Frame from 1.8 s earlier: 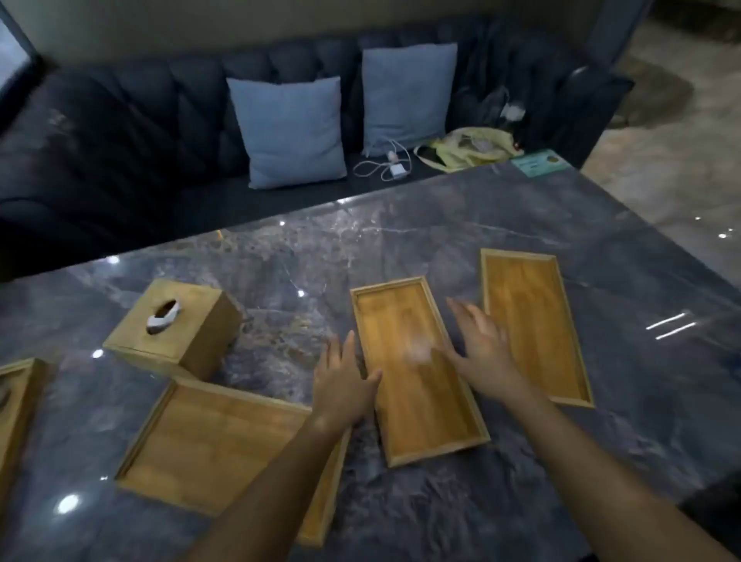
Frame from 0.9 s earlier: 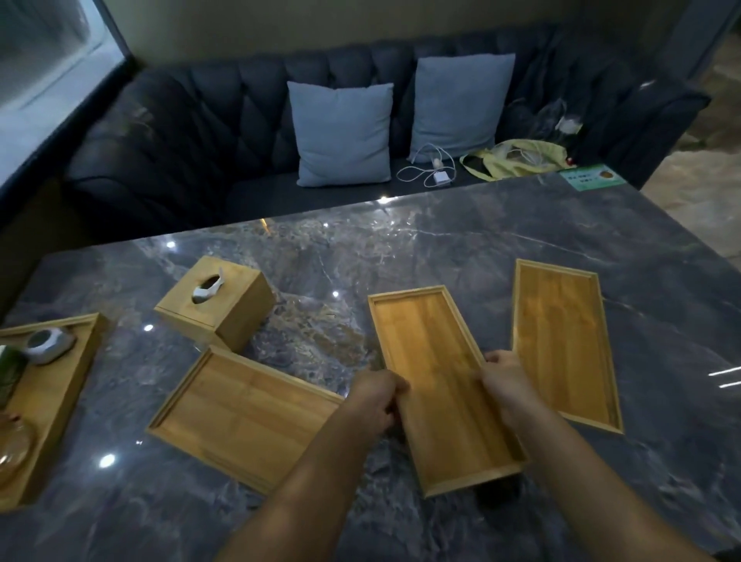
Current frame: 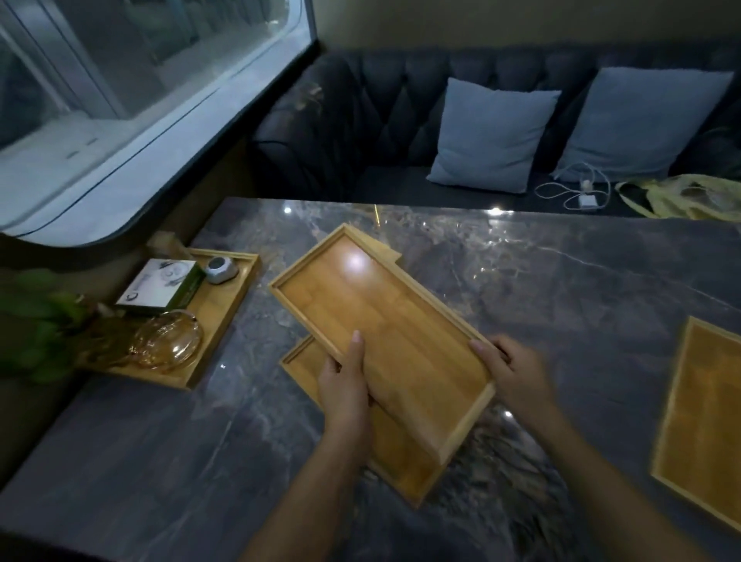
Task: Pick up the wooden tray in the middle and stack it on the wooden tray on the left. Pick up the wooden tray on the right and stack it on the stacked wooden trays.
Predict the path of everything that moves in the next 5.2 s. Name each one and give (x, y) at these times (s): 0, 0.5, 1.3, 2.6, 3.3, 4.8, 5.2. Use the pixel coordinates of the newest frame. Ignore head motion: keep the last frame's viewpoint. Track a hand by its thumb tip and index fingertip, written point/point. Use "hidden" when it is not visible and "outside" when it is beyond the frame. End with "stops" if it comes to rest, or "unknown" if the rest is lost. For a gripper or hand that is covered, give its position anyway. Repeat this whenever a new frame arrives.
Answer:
rectangular wooden tray: (384, 342) (378, 379) (372, 390) (398, 393) (407, 393) (413, 389) (413, 389)
rectangular wooden tray: (380, 438) (380, 438) (380, 438) (389, 442) (398, 445) hidden hidden
left hand: (362, 331)/(365, 336) (340, 373)/(355, 417) (332, 387)/(335, 417) (307, 403)/(304, 404) (314, 428)/(313, 416) (347, 357)/(345, 337) (566, 397)/(564, 385)
right hand: (472, 341)/(474, 361) (463, 374)/(460, 384) (445, 386)/(450, 394) (494, 394)/(488, 400) (505, 482)/(504, 456) (532, 454)/(531, 423) (681, 461)/(685, 434)

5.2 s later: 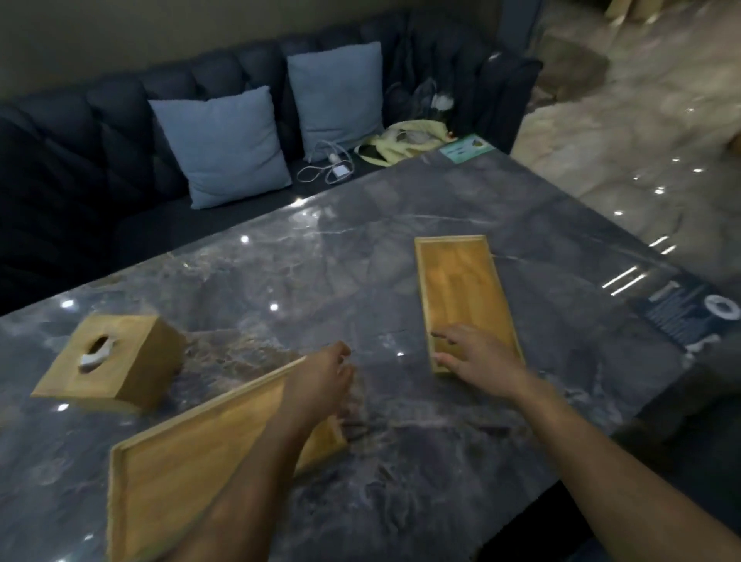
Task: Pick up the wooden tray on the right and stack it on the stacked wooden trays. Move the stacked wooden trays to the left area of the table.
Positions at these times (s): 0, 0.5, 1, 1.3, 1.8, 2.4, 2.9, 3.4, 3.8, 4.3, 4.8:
rectangular wooden tray: (465, 299) (458, 307) (443, 297) (389, 278) (241, 350) (177, 355) (219, 426) (234, 437) stops
left hand: (350, 360)/(349, 349) (436, 338)/(417, 345) (409, 324)/(402, 339) (359, 321)/(359, 338) (153, 343)/(182, 336) (31, 424)/(42, 425) (66, 511)/(75, 548) (101, 516)/(97, 558) (107, 525)/(88, 531) outside/(118, 556) outside/(108, 561)
right hand: (433, 355)/(430, 332) (505, 337)/(525, 350) (490, 321)/(506, 328) (439, 295)/(443, 293) (309, 334)/(314, 324) (274, 327)/(274, 300) (305, 376)/(315, 382) (311, 388)/(329, 388) (301, 412)/(308, 374) (338, 454)/(330, 437) (342, 450)/(332, 430)

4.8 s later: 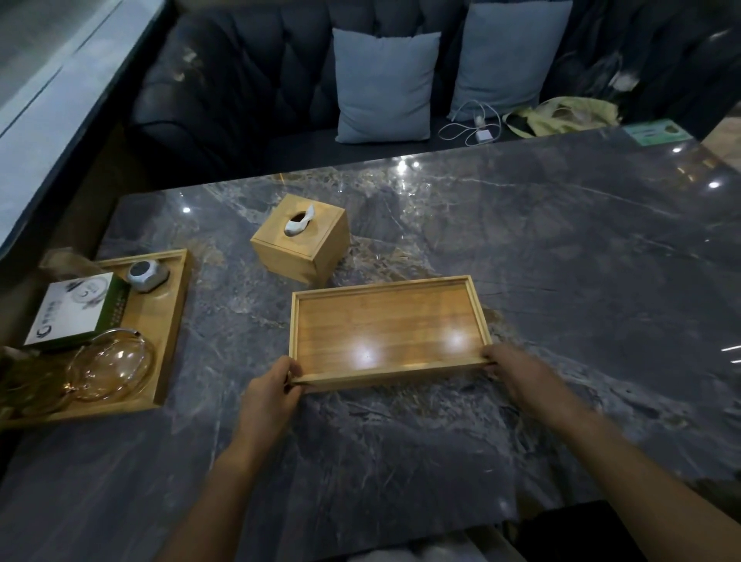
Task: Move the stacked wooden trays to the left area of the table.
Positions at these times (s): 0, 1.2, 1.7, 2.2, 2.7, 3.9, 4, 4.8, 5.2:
rectangular wooden tray: (388, 330) (340, 338) (324, 344) (319, 350) (263, 352) (226, 319) (223, 317) (214, 312) (214, 312)
left hand: (299, 386)/(296, 375) (246, 333)/(256, 341) (265, 389)/(270, 395) (286, 365)/(292, 367) (211, 355)/(231, 355) (190, 417)/(191, 408) (181, 417)/(181, 406) (185, 415)/(182, 383) (181, 407)/(182, 384)
right hand: (488, 369)/(480, 351) (418, 335)/(412, 349) (395, 286)/(398, 296) (350, 310)/(364, 321) (294, 350)/(309, 368) (263, 405)/(251, 317) (261, 406)/(248, 319) (252, 402)/(242, 321) (252, 400)/(249, 318)

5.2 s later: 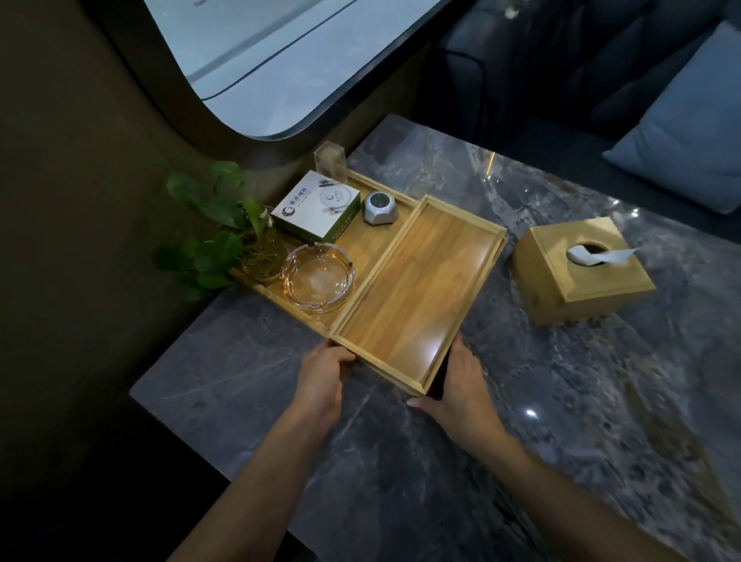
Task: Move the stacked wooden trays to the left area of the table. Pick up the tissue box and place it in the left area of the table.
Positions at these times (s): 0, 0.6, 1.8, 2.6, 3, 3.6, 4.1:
wooden tissue box: (580, 269) (580, 269) (580, 269) (596, 269) (602, 160) (232, 333) (238, 374)
left hand: (349, 360)/(361, 340) (350, 350)/(358, 340) (415, 247)/(414, 228) (591, 275)/(545, 244) (560, 161)/(534, 133) (173, 342)/(190, 312) (194, 365)/(207, 355)
right hand: (405, 400)/(451, 322) (401, 396)/(454, 319) (511, 321)/(515, 288) (628, 289)/(626, 296) (656, 202)/(647, 207) (245, 397)/(265, 335) (239, 422)/(247, 396)

